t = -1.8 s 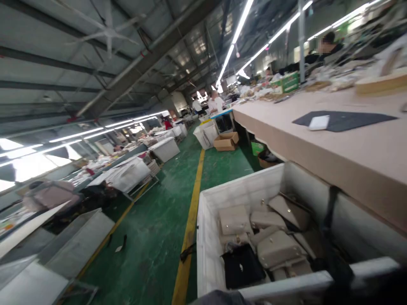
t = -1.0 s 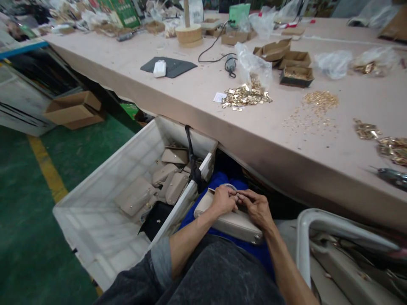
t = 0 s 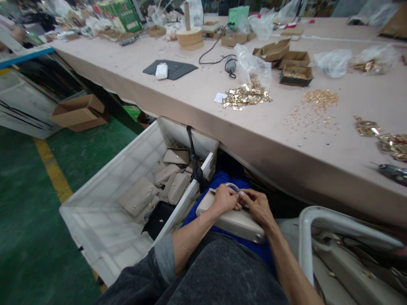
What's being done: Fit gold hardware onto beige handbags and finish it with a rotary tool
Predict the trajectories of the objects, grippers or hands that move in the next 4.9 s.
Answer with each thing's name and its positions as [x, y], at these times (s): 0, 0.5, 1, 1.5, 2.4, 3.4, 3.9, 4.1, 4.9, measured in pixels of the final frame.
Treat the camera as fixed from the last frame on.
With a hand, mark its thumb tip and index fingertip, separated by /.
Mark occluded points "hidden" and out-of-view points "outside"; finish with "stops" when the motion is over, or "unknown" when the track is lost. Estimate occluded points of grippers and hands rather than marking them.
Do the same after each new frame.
beige handbag with handle: [233, 219] [232, 219] [232, 219] [235, 217] [232, 227] [232, 214] [234, 223] [234, 227] [226, 206]
left hand: [240, 196]/[243, 202] [240, 203]/[245, 198] [241, 197]/[245, 197] [244, 199]/[242, 200] [236, 203]/[237, 205] [238, 207]/[235, 200] [236, 206]/[238, 205] [237, 207]/[237, 204] [229, 197]/[226, 190]
right hand: [241, 193]/[238, 194] [243, 194]/[241, 192] [245, 193]/[242, 191] [246, 194]/[245, 193] [240, 194]/[238, 198] [236, 195]/[240, 200] [241, 190]/[241, 200] [249, 185]/[248, 193] [234, 110]/[234, 106]

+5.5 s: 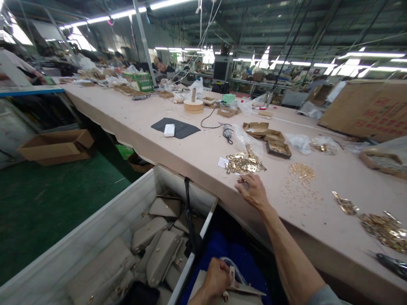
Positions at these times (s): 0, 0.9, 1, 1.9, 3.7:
beige handbag with handle: [234, 295] outside outside outside outside
small gold clasp plate: [242, 180] [256, 193] [261, 209] [241, 278] [247, 284]
right hand: [237, 184]/[238, 178] [261, 189]/[256, 189] [265, 200]/[260, 201] [242, 272]/[240, 273] [246, 274]/[242, 275]

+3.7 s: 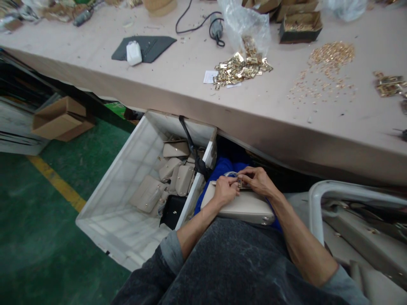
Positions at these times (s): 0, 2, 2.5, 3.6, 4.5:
beige handbag with handle: [240, 205] [243, 204] [245, 199] [243, 197] [245, 193]
gray corded rotary tool: [404, 135] [404, 135] [404, 135] hidden [388, 99]
right hand: [239, 176]/[237, 178] [239, 178]/[238, 178] [262, 165]/[259, 161] unknown

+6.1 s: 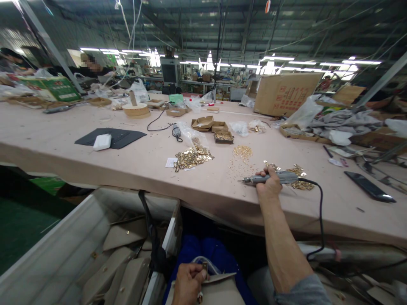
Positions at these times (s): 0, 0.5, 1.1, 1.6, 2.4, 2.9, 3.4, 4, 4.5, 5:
beige handbag with handle: [213, 293] [214, 296] [214, 298] outside outside outside outside [214, 304] [216, 300] [215, 299]
gray corded rotary tool: [271, 179] [271, 178] [272, 179] [273, 212] [219, 250] [214, 254] [207, 257] [257, 227] [278, 186] [274, 187]
left hand: [209, 270]/[208, 278] [209, 270]/[208, 278] [210, 268]/[207, 277] [206, 274]/[207, 275] [205, 275]/[208, 273] [205, 275]/[208, 274] [201, 279]/[206, 282] [206, 275]/[207, 279] [206, 270]/[207, 275] [205, 270]/[207, 272]
right hand: [269, 164]/[272, 170] [269, 164]/[271, 170] [272, 165]/[273, 171] [267, 196]/[271, 201] [210, 236]/[215, 238] [206, 238]/[211, 241] [192, 259]/[199, 256] [244, 221]/[244, 218] [276, 170]/[278, 178] [272, 174]/[274, 180]

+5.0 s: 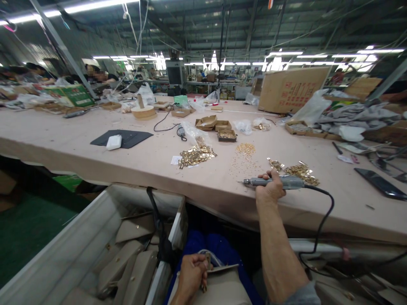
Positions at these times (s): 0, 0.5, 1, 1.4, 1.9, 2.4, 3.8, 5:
beige handbag with handle: [218, 288] [218, 289] [218, 287] [216, 300] [213, 303] outside stops
gray corded rotary tool: [274, 182] [273, 182] [275, 182] [270, 218] [231, 242] [226, 241] [225, 244] [229, 241]
right hand: [272, 170]/[275, 176] [272, 170]/[275, 175] [273, 169]/[276, 175] [257, 204]/[262, 209] [218, 230]/[222, 233] [213, 231]/[216, 235] [213, 231]/[217, 234] [219, 227]/[223, 230]

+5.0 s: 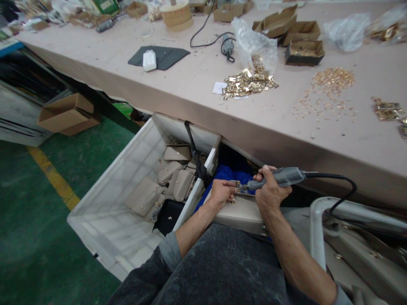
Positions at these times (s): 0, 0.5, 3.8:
gray corded rotary tool: [274, 180] [271, 181] outside
right hand: [264, 165]/[267, 169] [258, 167]/[259, 172] outside

